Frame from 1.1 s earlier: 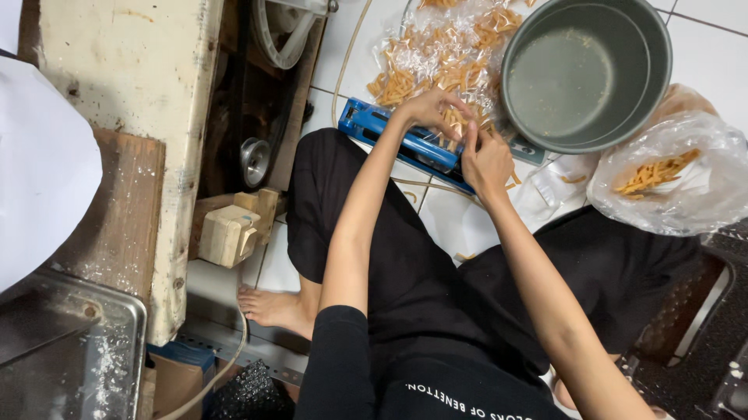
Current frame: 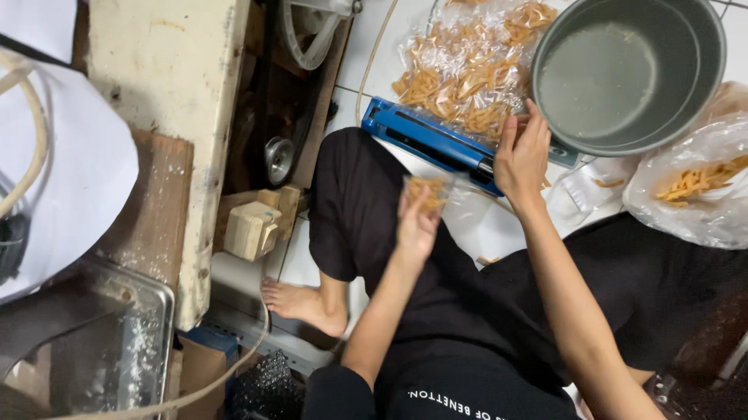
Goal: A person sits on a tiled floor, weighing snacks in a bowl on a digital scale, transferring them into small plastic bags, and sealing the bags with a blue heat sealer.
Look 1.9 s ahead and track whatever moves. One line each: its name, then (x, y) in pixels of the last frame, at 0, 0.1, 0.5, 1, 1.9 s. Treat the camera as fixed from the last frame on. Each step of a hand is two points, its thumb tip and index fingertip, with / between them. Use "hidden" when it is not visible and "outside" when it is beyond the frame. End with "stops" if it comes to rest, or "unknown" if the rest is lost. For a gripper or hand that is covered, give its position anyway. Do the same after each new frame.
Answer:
small clear bag of snack sticks: (428, 195) (438, 202) (442, 184) (452, 182) (448, 186)
left hand: (430, 184)/(415, 181) (442, 197)/(428, 194) (444, 179)/(436, 184) (453, 172)/(451, 178) (438, 172)/(438, 173)
right hand: (510, 120)/(526, 99) (512, 119)/(526, 99) (505, 121)/(520, 105) (497, 125)/(513, 112) (487, 131)/(501, 124)

